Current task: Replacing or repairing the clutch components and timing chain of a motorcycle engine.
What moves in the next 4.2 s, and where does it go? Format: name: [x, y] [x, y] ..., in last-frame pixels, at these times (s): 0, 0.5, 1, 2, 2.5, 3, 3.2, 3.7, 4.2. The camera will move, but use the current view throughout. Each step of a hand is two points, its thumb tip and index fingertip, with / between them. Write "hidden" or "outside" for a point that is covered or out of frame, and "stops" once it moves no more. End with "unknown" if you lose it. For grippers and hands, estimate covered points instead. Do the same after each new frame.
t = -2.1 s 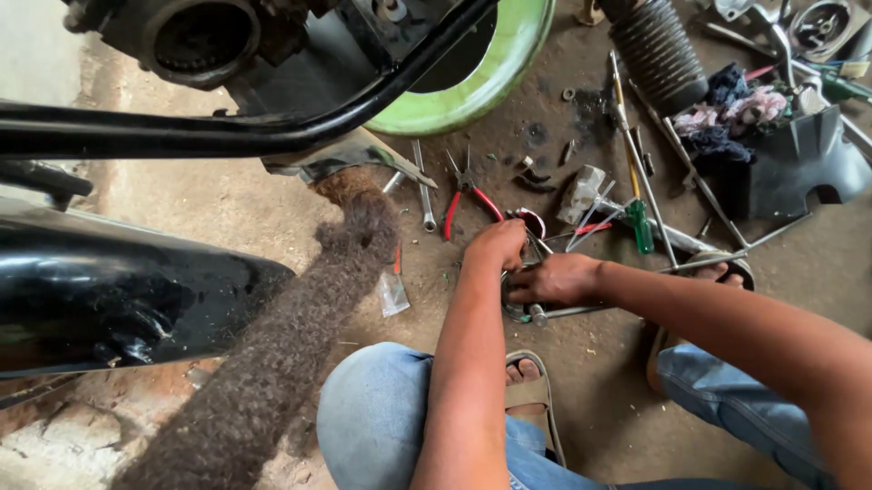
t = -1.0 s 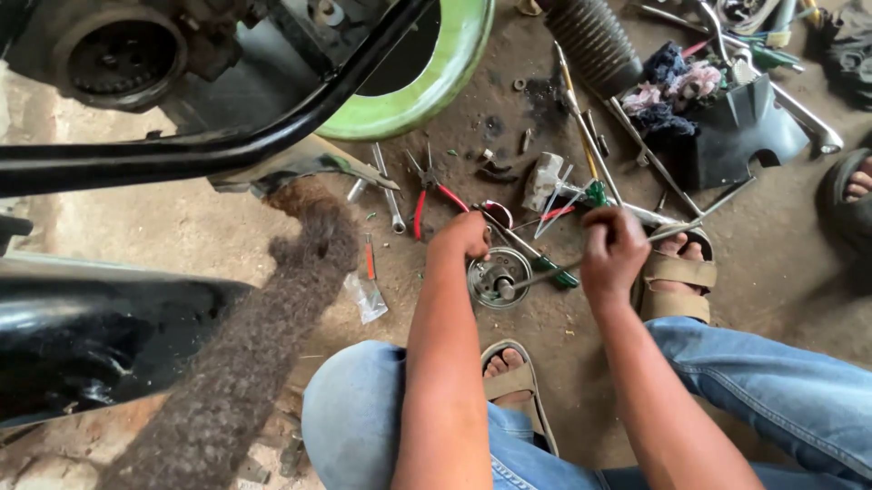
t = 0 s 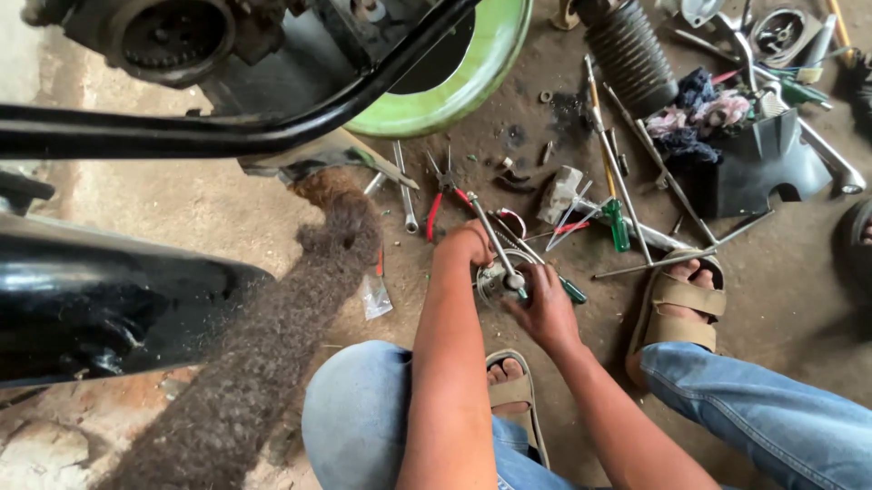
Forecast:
left hand: [487, 268]/[486, 252] [501, 261]/[494, 240] [502, 259]/[503, 246] [507, 267]/[507, 253] [501, 257]/[498, 246] [500, 265]/[500, 251] [498, 262]/[499, 250] stops
right hand: [503, 302]/[516, 267] [505, 305]/[512, 266] [526, 304]/[507, 271] [501, 297]/[514, 273] [494, 299]/[515, 266] [496, 307]/[509, 271] [498, 294]/[510, 267] [500, 289]/[508, 270] [499, 279]/[507, 264]

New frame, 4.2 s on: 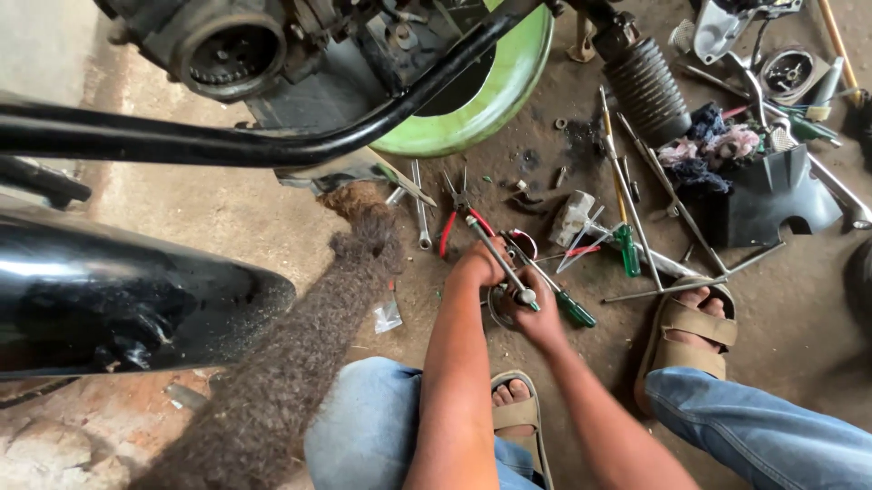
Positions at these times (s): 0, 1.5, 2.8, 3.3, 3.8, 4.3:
right hand: [507, 295]/[516, 282] [507, 319]/[526, 288] [519, 323]/[517, 286] [519, 323]/[516, 284] [517, 318]/[520, 279] [512, 318]/[520, 281]

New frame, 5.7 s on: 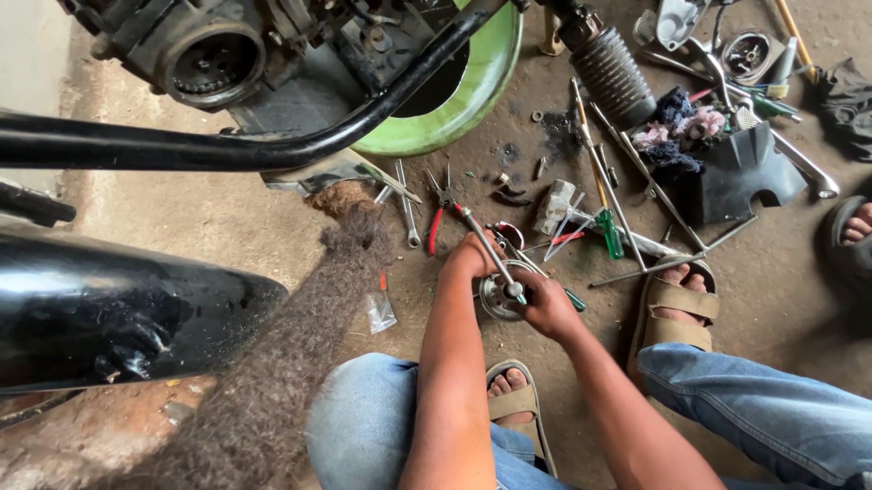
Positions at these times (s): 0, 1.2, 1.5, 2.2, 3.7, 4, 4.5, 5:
round metal flywheel rotor with sprocket: [503, 293] [503, 293] [503, 293] [509, 297] [507, 311] [504, 299] [524, 267] [557, 238]
large socket wrench with sliding bar: [515, 289] [631, 227] [612, 239] [607, 254] stops
dark metal chain loop: hidden hidden hidden [486, 238] [489, 245] [498, 237] [537, 214] [539, 196]
left hand: [502, 266]/[504, 259] [510, 268]/[503, 258] [507, 249]/[491, 258] [493, 248]/[482, 233] [500, 255]/[497, 245] [513, 251]/[512, 241] [556, 230]/[552, 215] [555, 197]/[546, 188]
right hand: [512, 304]/[510, 273] [624, 213]/[627, 211] [610, 233]/[637, 230] [525, 304]/[526, 299] [520, 316]/[514, 295] [519, 306]/[521, 280] [541, 272]/[531, 241] [575, 238]/[552, 200]

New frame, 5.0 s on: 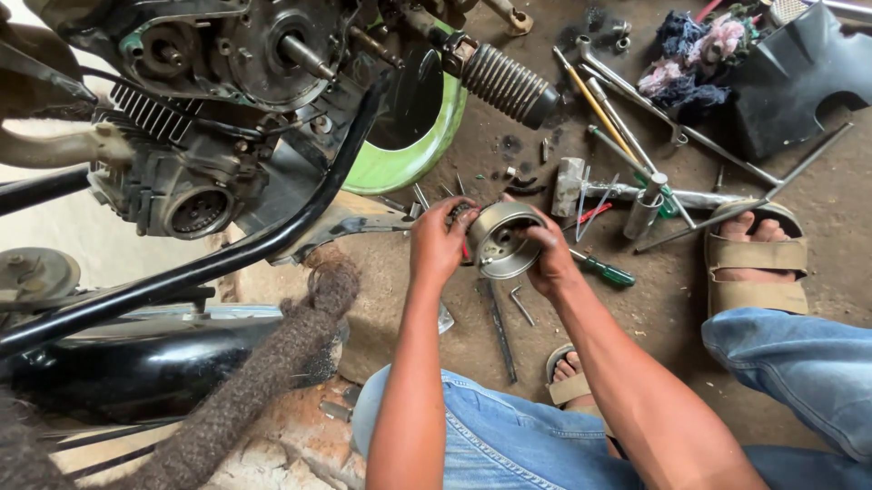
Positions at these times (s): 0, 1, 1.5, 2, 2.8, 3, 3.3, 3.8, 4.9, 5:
round metal flywheel rotor with sprocket: [505, 240] [504, 232] [502, 226] [493, 230] [481, 239] [481, 231] [478, 225] [514, 227] [511, 214] [513, 218]
dark metal chain loop: [462, 214] [470, 196] [462, 185] [457, 188] [457, 186] [460, 184] [451, 179] [486, 175] [461, 178] [463, 179]
left hand: [475, 211]/[470, 202] [481, 196]/[484, 182] [462, 183]/[465, 174] [460, 184]/[462, 178] [435, 172]/[440, 167] [430, 171]/[436, 161] [420, 167]/[425, 159] [475, 173]/[474, 159] stops
right hand: [524, 233]/[504, 198] [521, 226]/[510, 193] [519, 222]/[508, 187] [507, 226]/[504, 193] [503, 243]/[500, 204] [505, 238]/[503, 199] [501, 234]/[499, 192] [543, 211]/[520, 184] [521, 212]/[494, 206] [521, 211]/[493, 207]

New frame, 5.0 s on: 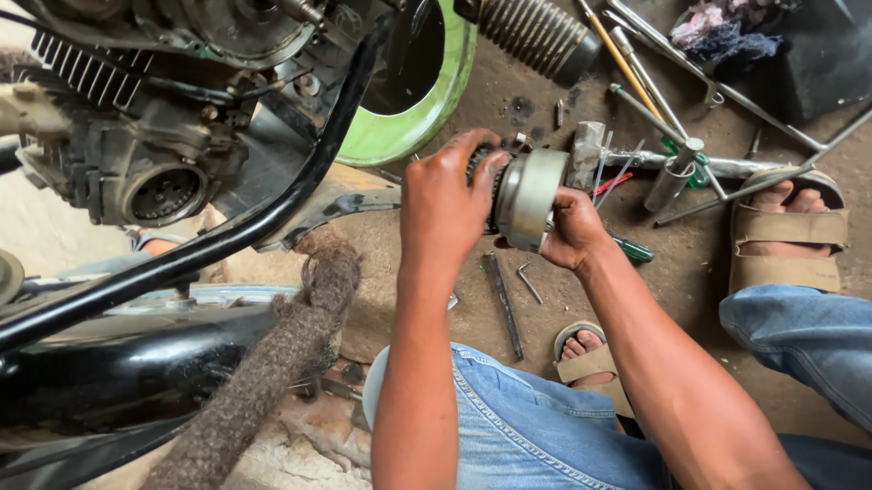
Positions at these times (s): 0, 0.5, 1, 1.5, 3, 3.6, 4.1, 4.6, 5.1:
round metal flywheel rotor with sprocket: [530, 199] [532, 189] [534, 192] [561, 224] [563, 186] [557, 199] [536, 219] [535, 221] [540, 214]
dark metal chain loop: [481, 162] [481, 162] [467, 163] [509, 195] [503, 185] [508, 177] [504, 173] [499, 182] [500, 189]
left hand: [502, 153]/[489, 132] [496, 156]/[479, 135] [489, 154]/[476, 134] [534, 185]/[515, 158] [524, 185]/[509, 161] [532, 174]/[521, 155] [529, 168]/[516, 144] [522, 179]/[515, 157] [521, 191]/[511, 166]
right hand: [540, 191]/[506, 186] [538, 190]/[507, 183] [527, 190]/[515, 163] [534, 177]/[518, 161] [567, 149]/[540, 148] [560, 158]/[548, 158] [524, 177]/[522, 175] [521, 183]/[519, 182] [526, 178]/[526, 175]

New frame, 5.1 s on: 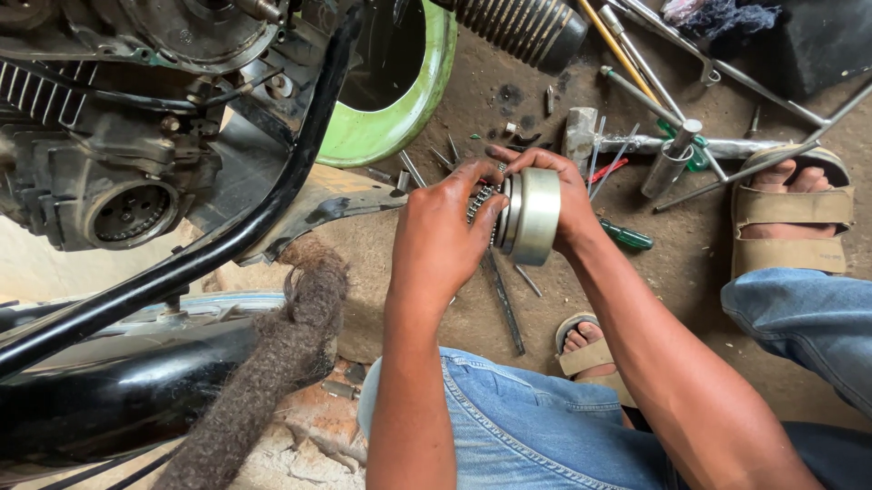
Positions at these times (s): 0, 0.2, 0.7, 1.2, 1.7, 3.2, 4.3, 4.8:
round metal flywheel rotor with sprocket: [530, 215] [525, 210] [533, 199] [524, 215] [529, 200] [536, 183] [540, 179] [524, 187]
dark metal chain loop: [482, 197] [485, 196] [484, 198] [478, 188] [486, 194] [498, 163] [491, 167] [478, 161]
left hand: [505, 199]/[493, 172] [502, 205]/[490, 179] [500, 208]/[491, 183] [500, 184]/[487, 159] [503, 202]/[494, 177] [500, 183]/[497, 141] [502, 173]/[499, 136] [469, 183]/[460, 148]
right hand: [513, 177]/[513, 173] [519, 169]/[515, 167] [535, 156]/[530, 153] [512, 175]/[511, 173] [528, 157]/[524, 154] [539, 140]/[520, 147] [541, 148]/[523, 149] [532, 151]/[525, 153]

